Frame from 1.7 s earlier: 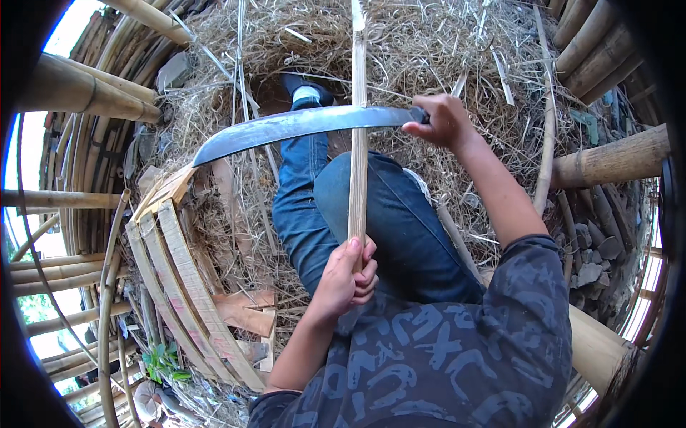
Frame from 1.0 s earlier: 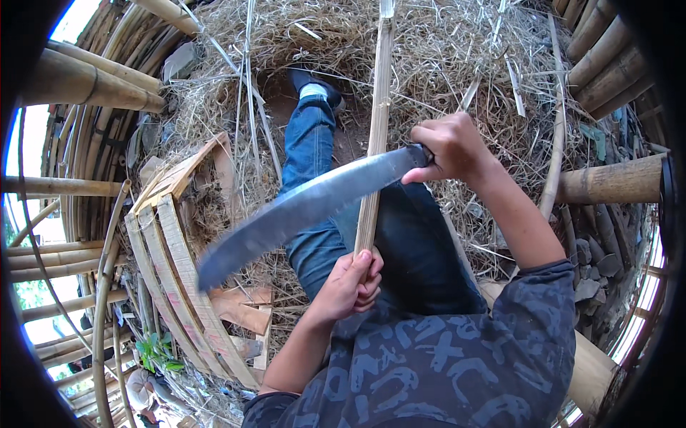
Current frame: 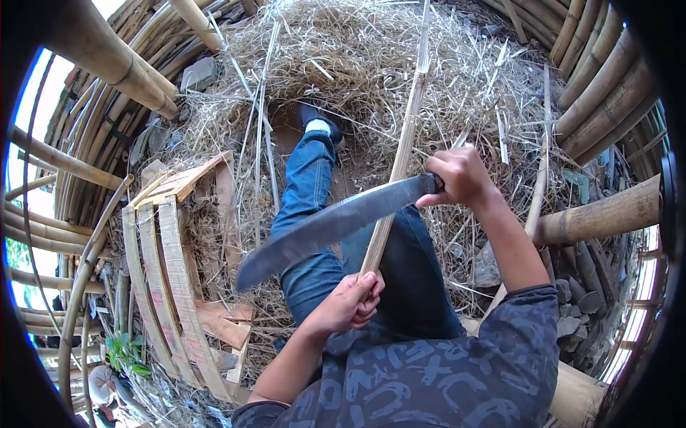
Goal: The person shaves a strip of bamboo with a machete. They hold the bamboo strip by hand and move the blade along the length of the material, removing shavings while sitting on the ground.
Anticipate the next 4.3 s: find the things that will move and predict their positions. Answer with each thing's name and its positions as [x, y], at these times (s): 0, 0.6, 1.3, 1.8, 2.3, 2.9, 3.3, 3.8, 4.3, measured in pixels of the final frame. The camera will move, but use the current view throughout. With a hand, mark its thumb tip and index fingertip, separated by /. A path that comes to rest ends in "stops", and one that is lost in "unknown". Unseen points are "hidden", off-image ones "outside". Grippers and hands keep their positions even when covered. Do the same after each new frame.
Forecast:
long steel machete with dark handle: [341, 219] [360, 203] [344, 210] [387, 101] [435, 67] [464, 78] [491, 86] [501, 87] [496, 81]
long pale bamboo strip: [401, 160] [407, 153] [412, 158] [415, 161] [411, 159] [423, 155] [427, 151] [431, 152] [434, 152]
right hand: [417, 202]/[443, 171] [434, 178]/[454, 150] [423, 205]/[453, 177] [452, 157]/[466, 156] [453, 130]/[452, 145] [464, 140]/[451, 160] [451, 119]/[453, 106] [449, 115]/[452, 110] [448, 111]/[451, 104]

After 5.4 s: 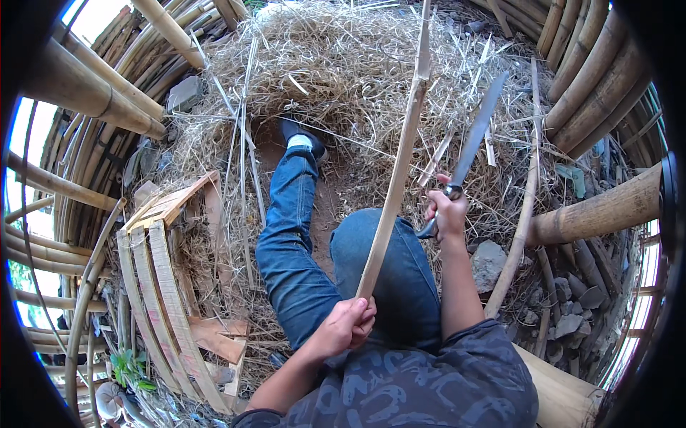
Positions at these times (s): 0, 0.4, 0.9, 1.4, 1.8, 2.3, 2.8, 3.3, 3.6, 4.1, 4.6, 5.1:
long steel machete with dark handle: [469, 152] [493, 135] [323, 148] [320, 192] [308, 208] [317, 206] [343, 196] [339, 209] [341, 199] [386, 142] [384, 155] [346, 181]
long pale bamboo strip: [401, 169] [412, 181] [354, 174] [365, 169] [370, 168] [373, 173] [375, 173] [372, 178] [381, 176] [377, 185] [378, 184] [379, 177]
left hand: [363, 298]/[360, 320] [343, 305]/[339, 313] [320, 266]/[316, 272] [335, 256]/[332, 266] [341, 250]/[335, 254] [349, 247]/[342, 250] [349, 255]/[343, 259] [345, 260]/[340, 262] [356, 250]/[350, 251] [348, 269]/[341, 272] [338, 266]/[338, 285] [351, 255]/[352, 270]
right hand: [432, 190]/[438, 176] [456, 204]/[457, 195] [404, 201]/[402, 187] [389, 209]/[390, 202] [365, 216]/[387, 209] [371, 212]/[396, 209] [396, 204]/[418, 201] [394, 212]/[419, 209] [395, 208]/[418, 201] [420, 174]/[440, 186] [412, 194]/[427, 204] [393, 205]/[408, 211]

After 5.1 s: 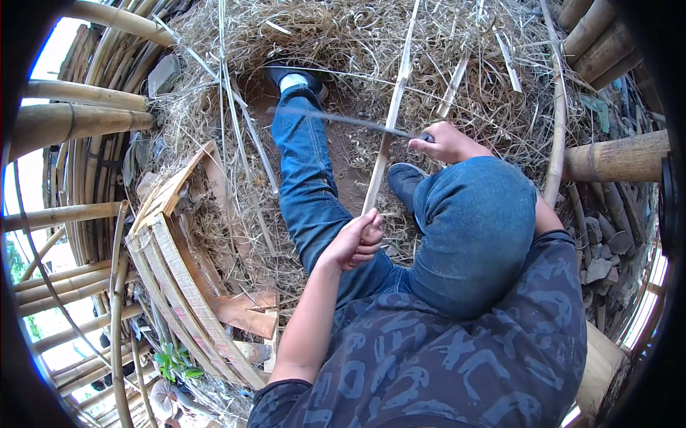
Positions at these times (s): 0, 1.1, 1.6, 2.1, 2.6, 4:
long steel machete with dark handle: [354, 122] [365, 145] [336, 172] [356, 167] [348, 152] [336, 170]
long pale bamboo strip: [392, 112] [395, 123] [392, 125] [392, 135] [378, 127] [390, 131]
left hand: [373, 208]/[377, 225] [392, 207]/[390, 219] [384, 203]/[385, 220] [390, 206]/[391, 220] [373, 204]/[377, 219] [388, 213]/[392, 227]
right hand: [412, 143]/[430, 148] [426, 141]/[445, 135] [405, 160]/[427, 150] [416, 155]/[434, 137] [413, 155]/[425, 137] [398, 152]/[412, 129]

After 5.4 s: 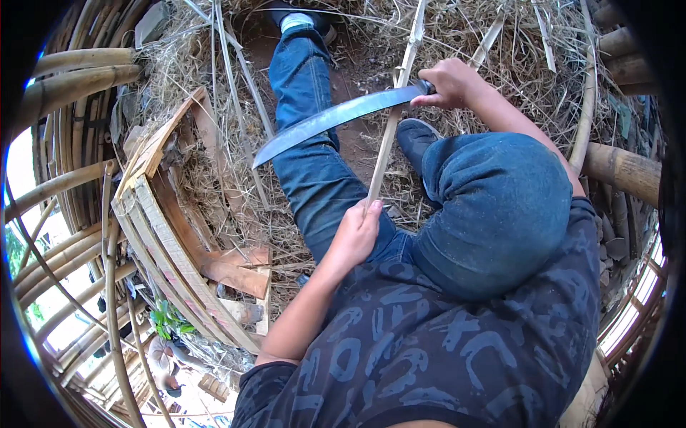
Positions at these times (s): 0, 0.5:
long steel machete with dark handle: [341, 113] [378, 96]
long pale bamboo strip: [396, 109] [390, 124]
left hand: [379, 201]/[377, 218] [366, 224]/[365, 241]
right hand: [415, 103]/[435, 85] [440, 96]/[463, 82]

